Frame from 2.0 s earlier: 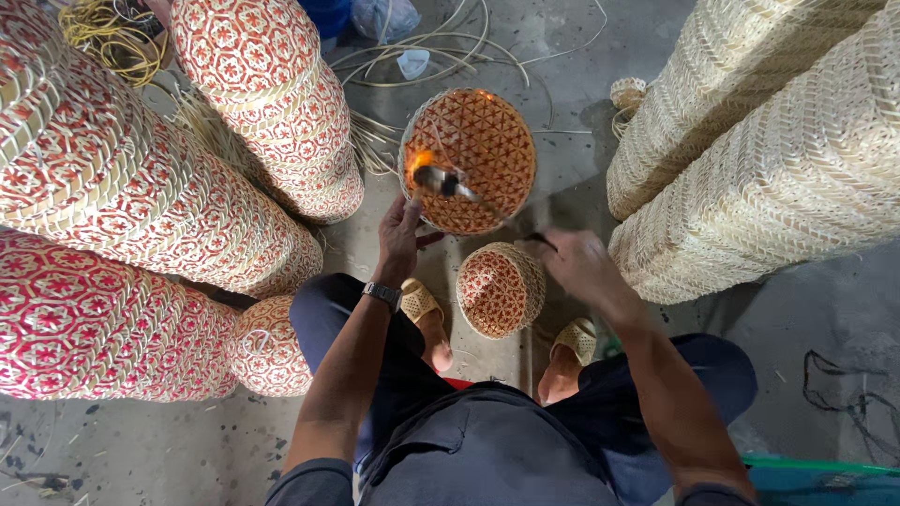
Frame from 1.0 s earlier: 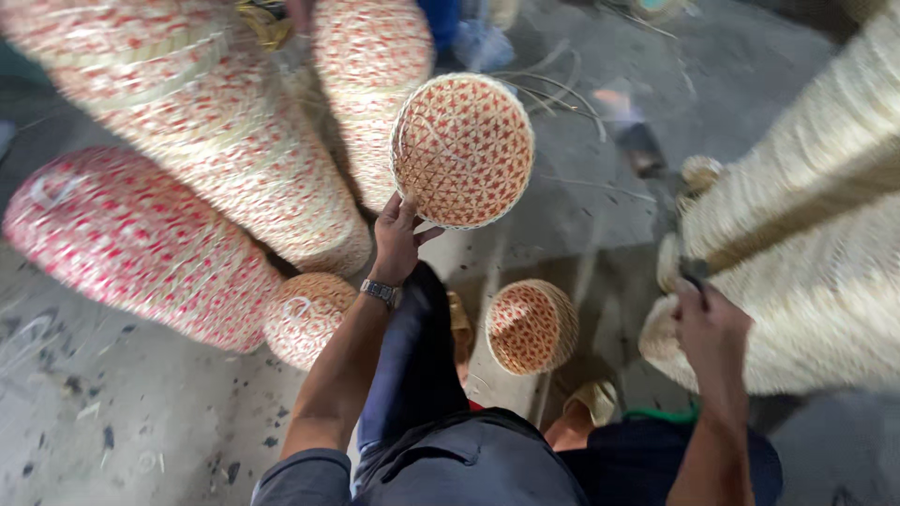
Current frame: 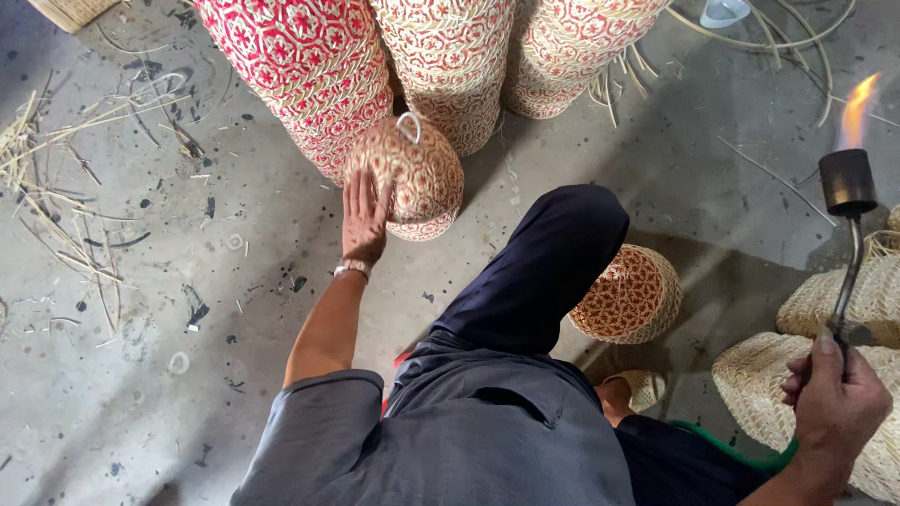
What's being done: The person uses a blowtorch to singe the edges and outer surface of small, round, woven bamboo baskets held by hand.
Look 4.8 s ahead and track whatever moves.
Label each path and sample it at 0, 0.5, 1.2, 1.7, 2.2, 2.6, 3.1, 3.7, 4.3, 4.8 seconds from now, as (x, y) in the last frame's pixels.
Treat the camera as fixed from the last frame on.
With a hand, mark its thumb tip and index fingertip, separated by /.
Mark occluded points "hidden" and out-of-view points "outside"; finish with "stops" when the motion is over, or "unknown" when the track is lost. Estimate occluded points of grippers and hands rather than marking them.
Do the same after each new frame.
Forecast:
gas blowtorch: (855, 253) (863, 256) outside outside (761, 288) (734, 283) (682, 294) (706, 331) (792, 283) (826, 292)
small red-patterned woven basket: (405, 169) (413, 169) (424, 186) stops
small red-patterned woven basket: (623, 294) (623, 294) (623, 294) (606, 290) (581, 320) (573, 323) (591, 322) (609, 274) (702, 128) (669, 119)
left hand: (372, 210)/(387, 174) (426, 207)/(391, 161) (622, 233)/(622, 209) (649, 320)/(628, 308) (602, 318)/(594, 312) (611, 324)/(604, 316) (634, 307)/(633, 323) (625, 297)/(617, 299) (678, 93)/(652, 111) (626, 38)/(644, 44)
right hand: (825, 344)/(799, 361) (828, 350)/(804, 367) (863, 359)/(831, 370) (817, 357)/(801, 375) (718, 342)/(726, 352) (690, 335)/(698, 352) (628, 309)/(647, 340) (660, 333)/(658, 360) (797, 363)/(781, 366) (834, 380)/(825, 398)

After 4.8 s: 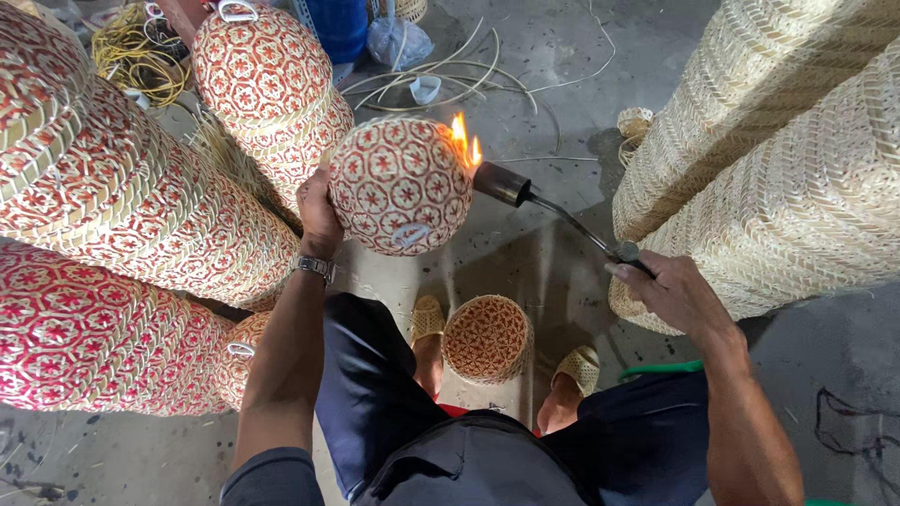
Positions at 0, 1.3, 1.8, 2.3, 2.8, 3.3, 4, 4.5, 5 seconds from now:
gas blowtorch: (565, 218) (541, 235) (534, 205) (528, 221) (538, 242) (576, 195) (570, 179) (541, 153) (575, 157)
small red-patterned woven basket: (401, 186) (395, 154) (422, 165) (423, 172) (409, 168) (429, 177) (419, 155) (453, 173) (501, 216)
left hand: (322, 166)/(339, 161) (331, 168)/(345, 178) (380, 184)/(389, 203) (386, 191)/(400, 190) (353, 192)/(372, 172) (381, 184)/(394, 177) (432, 236)/(438, 226) (463, 258)/(471, 243) (530, 292)/(544, 268)
right hand: (615, 267)/(630, 280) (587, 284)/(591, 287) (578, 256)/(582, 253) (564, 268)/(583, 269) (573, 289)/(582, 289) (610, 248)/(611, 254) (611, 227)/(615, 233) (556, 206)/(578, 219) (563, 232)/(566, 246)

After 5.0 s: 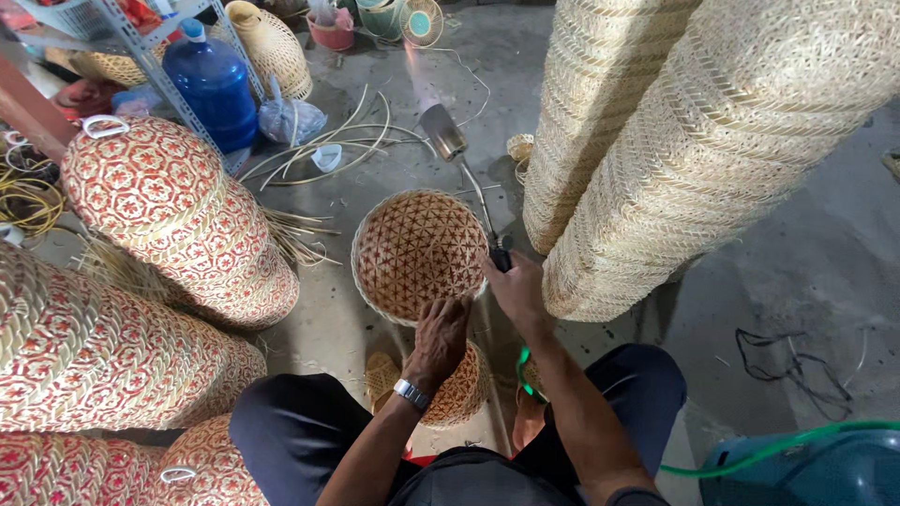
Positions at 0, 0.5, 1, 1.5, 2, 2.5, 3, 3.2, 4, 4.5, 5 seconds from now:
gas blowtorch: (475, 190) (448, 246) (436, 292) (438, 295) (457, 256) (433, 259) (449, 253) (452, 254) (471, 242) (455, 234) (443, 262)
small red-patterned woven basket: (420, 257) (465, 340) (408, 281) (319, 231) (331, 222) (360, 220) (350, 221) (344, 217) (349, 231) (386, 255) (405, 274)
left hand: (466, 321)/(472, 295) (421, 319)/(421, 292) (375, 317)/(378, 306) (320, 292)/(294, 285) (322, 283)/(292, 276) (342, 277)/(325, 261) (331, 274)/(313, 260) (328, 272)/(303, 260) (313, 267)/(300, 254) (335, 272)/(334, 258) (352, 288)/(361, 286)
right hand: (482, 258)/(489, 270) (494, 288)/(507, 286) (482, 320)/(490, 314) (484, 325)/(493, 317) (493, 292)/(511, 288) (472, 283)/(490, 284) (489, 291)/(508, 291) (484, 287)/(506, 285) (511, 280)/(511, 277) (491, 274)/(498, 270) (487, 294)/(495, 293)

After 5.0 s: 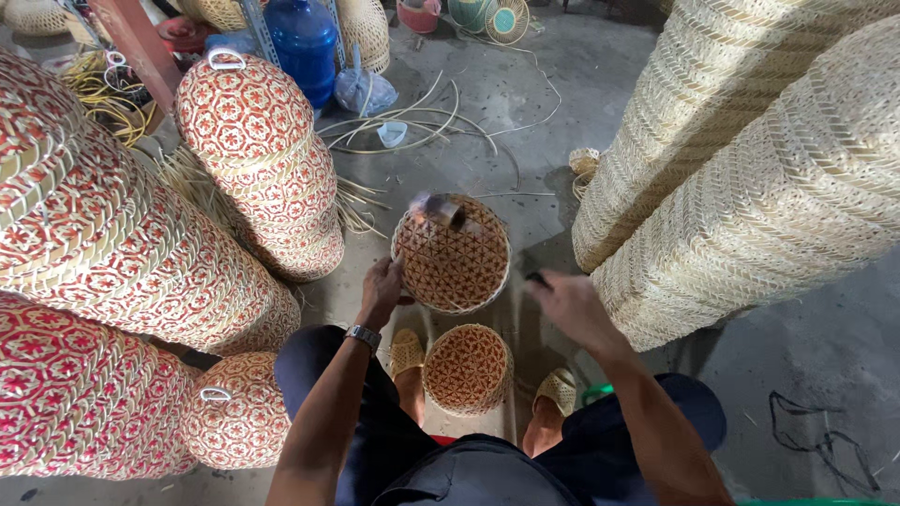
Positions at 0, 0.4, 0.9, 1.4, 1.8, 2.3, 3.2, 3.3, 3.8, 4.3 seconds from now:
gas blowtorch: (492, 247) (582, 196) (563, 210) (557, 234) (559, 216) (552, 226) (611, 218) (615, 212) (601, 273) (608, 276)
small red-patterned woven basket: (450, 253) (402, 215) (495, 283) (494, 295) (485, 292) (501, 310) (240, 207) (177, 240) (193, 390) (247, 386)
left hand: (397, 256)/(404, 256) (366, 259)/(364, 227) (445, 320)/(444, 289) (448, 319)/(454, 290) (415, 294)/(453, 274) (439, 300)/(463, 284) (187, 230)/(130, 215) (121, 262)/(49, 247) (163, 403)/(126, 393) (255, 370)/(216, 370)
right hand: (531, 287)/(537, 288) (588, 254)/(588, 277) (553, 277)/(559, 289) (549, 292)/(547, 291) (555, 280)/(558, 295) (552, 291)/(551, 298) (601, 274)/(598, 287) (604, 269)/(607, 281) (588, 280)/(593, 286) (590, 283)/(597, 294)

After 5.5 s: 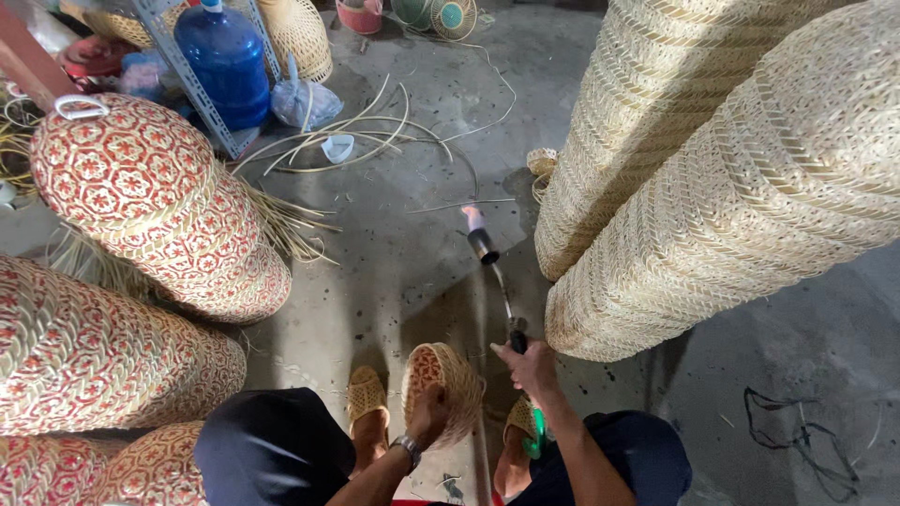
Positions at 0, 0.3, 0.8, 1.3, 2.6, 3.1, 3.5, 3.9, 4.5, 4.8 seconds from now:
gas blowtorch: (502, 290) (478, 308) (474, 322) (498, 305) (488, 285) (488, 297) (470, 322) (489, 289) (453, 290) (462, 288)
small red-patterned woven basket: (442, 394) (468, 386) (448, 404) (408, 321) (302, 278) (290, 248) (306, 235) (309, 255) (348, 268) (295, 263)
left hand: (453, 394)/(448, 401) (464, 357)/(469, 363) (455, 365)/(454, 373) (390, 330)/(393, 327) (204, 251)/(232, 256) (195, 258)/(223, 232) (224, 255)/(251, 233) (231, 257)/(247, 260) (338, 279)/(345, 283) (336, 294)/(332, 284)
right hand: (499, 349)/(517, 367) (475, 352)/(500, 360) (467, 366)/(489, 377) (492, 346)/(502, 364) (534, 344)/(555, 342) (534, 355)/(551, 351) (518, 366)/(524, 357) (536, 347)/(543, 343) (505, 338)/(522, 335) (501, 346)/(516, 336)

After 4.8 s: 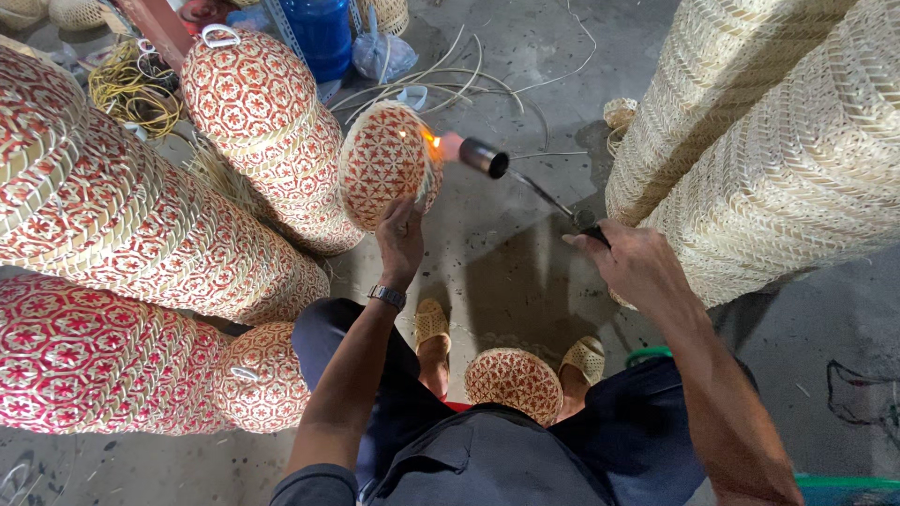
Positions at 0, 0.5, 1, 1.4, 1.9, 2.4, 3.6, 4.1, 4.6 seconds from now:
gas blowtorch: (541, 195) (528, 216) (541, 234) (552, 230) (574, 202) (556, 158) (563, 201) (513, 232) (494, 213)
small red-patterned woven basket: (390, 166) (413, 181) (411, 173) (410, 162) (405, 159) (442, 161) (528, 297) (458, 192) (439, 166)
left hand: (418, 206)/(415, 198) (393, 194)/(403, 180) (375, 197)/(388, 183) (348, 180)/(361, 168) (421, 216)/(428, 214) (450, 241)/(452, 235) (470, 280)/(478, 281) (431, 236)/(429, 232) (416, 229)/(400, 213)
right hand: (577, 249)/(592, 244) (563, 265)/(581, 268) (570, 282)/(585, 283) (595, 273)/(600, 276) (612, 251)/(618, 262) (585, 206)/(594, 215) (578, 260)/(592, 264) (552, 279)/(561, 281) (523, 263)/(542, 265)

